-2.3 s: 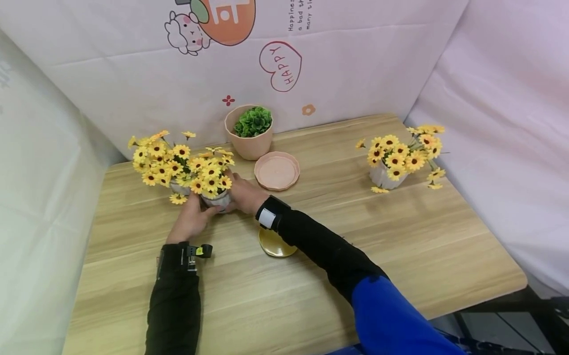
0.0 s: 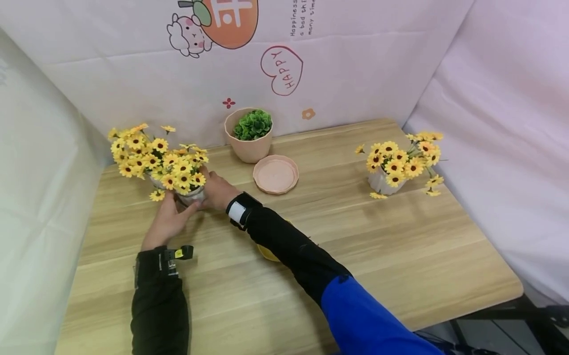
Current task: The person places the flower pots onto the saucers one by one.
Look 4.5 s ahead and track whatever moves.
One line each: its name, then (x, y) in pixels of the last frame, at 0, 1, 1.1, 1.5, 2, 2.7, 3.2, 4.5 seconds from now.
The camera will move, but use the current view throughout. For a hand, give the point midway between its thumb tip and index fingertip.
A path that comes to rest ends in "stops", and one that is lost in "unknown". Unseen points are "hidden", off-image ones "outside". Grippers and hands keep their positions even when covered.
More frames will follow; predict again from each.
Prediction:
yellow daisies in grey-white pot: (395, 169) (395, 169) (395, 169) (395, 169) (395, 169) (394, 165) (391, 166) (364, 180)
gold saucer: (270, 248) (270, 248) (270, 248) (279, 239) (278, 237) (267, 217) stops
left hand: (194, 188) (256, 220) (266, 224) (280, 236) (281, 236) (271, 218) stops
right hand: (202, 185) (280, 189) (295, 193) (346, 203) (397, 187) (387, 166) (381, 167) (350, 183)

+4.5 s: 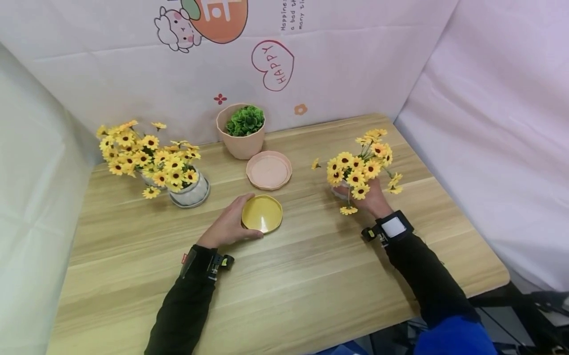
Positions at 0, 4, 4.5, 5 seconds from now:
yellow daisies in grey-white pot: (356, 175) hidden (261, 206) (261, 207)

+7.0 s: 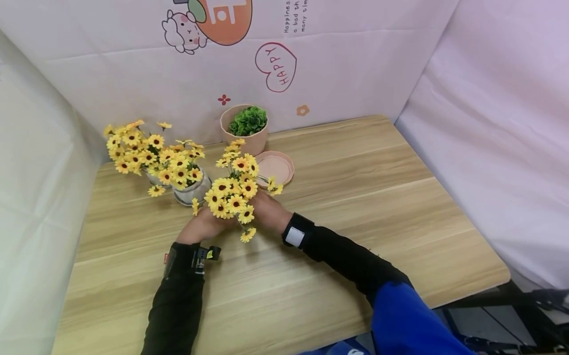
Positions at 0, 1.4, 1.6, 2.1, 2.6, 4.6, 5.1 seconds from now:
yellow daisies in grey-white pot: (233, 194) (219, 190) (220, 189) (221, 188) (221, 184) stops
left hand: (244, 209) (233, 204) (233, 202) (232, 200) (232, 196) (273, 169) (266, 139)
right hand: (243, 207) (235, 199) (233, 198) (231, 197) (231, 193) (285, 173) (283, 174)

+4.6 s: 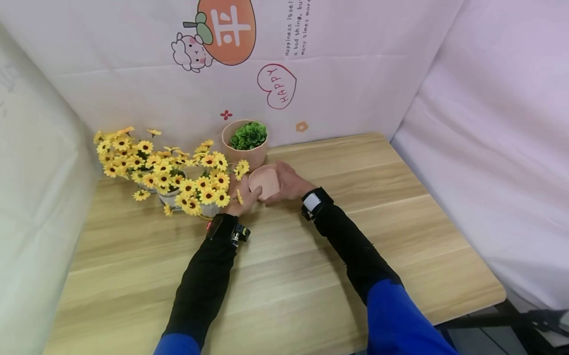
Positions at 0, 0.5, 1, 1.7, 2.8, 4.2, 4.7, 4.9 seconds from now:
pink saucer: (269, 182) (268, 183) (269, 184) (276, 191) (284, 203) (299, 227) stops
pink pot with green plant: (245, 145) (245, 145) (245, 145) (246, 148) (257, 163) (267, 187) (258, 199) (255, 205)
left hand: (262, 179) (255, 149) (257, 149) (265, 155) (275, 176) (281, 207) (273, 222) (270, 230)
right hand: (275, 183) (273, 184) (274, 184) (282, 191) (289, 205) (306, 229) stops

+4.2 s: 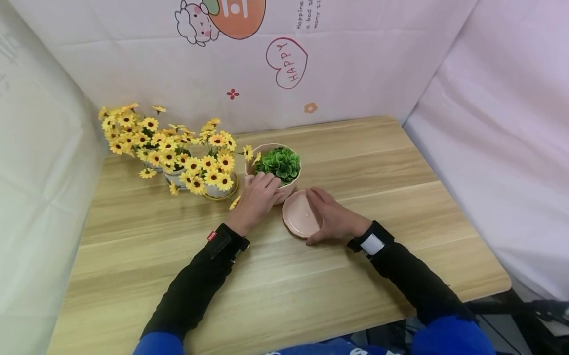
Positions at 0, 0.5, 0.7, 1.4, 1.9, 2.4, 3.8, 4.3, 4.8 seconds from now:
pink saucer: (305, 213) (305, 214) (306, 214) (307, 216) (314, 221) (314, 221) (312, 222) (310, 222) (303, 215)
pink pot with green plant: (274, 172) (265, 183) (262, 189) (279, 193) (313, 196) (318, 201) (316, 202) (311, 199) (304, 192)
left hand: (287, 192) (278, 208) (276, 216) (291, 223) (323, 223) (328, 230) (308, 204) (303, 198) (296, 190)
right hand: (312, 215) (312, 215) (313, 215) (314, 213) (348, 197) (344, 202) (329, 202) (323, 197) (315, 190)

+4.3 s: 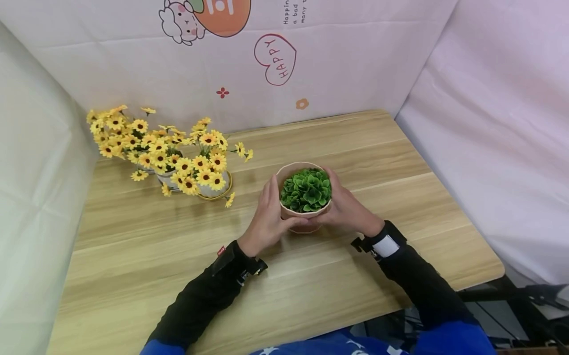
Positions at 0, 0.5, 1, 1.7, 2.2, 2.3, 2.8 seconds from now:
pink saucer: (303, 218) (296, 211) (290, 202) (284, 189) (279, 178) (278, 176) hidden
pink pot with green plant: (304, 195) (297, 188) (290, 179) (282, 167) (277, 157) (275, 155) hidden
left hand: (296, 194) (289, 187) (283, 179) unknown
right hand: (316, 193) (308, 186) (301, 177) (294, 164) (289, 153) (289, 151) unknown

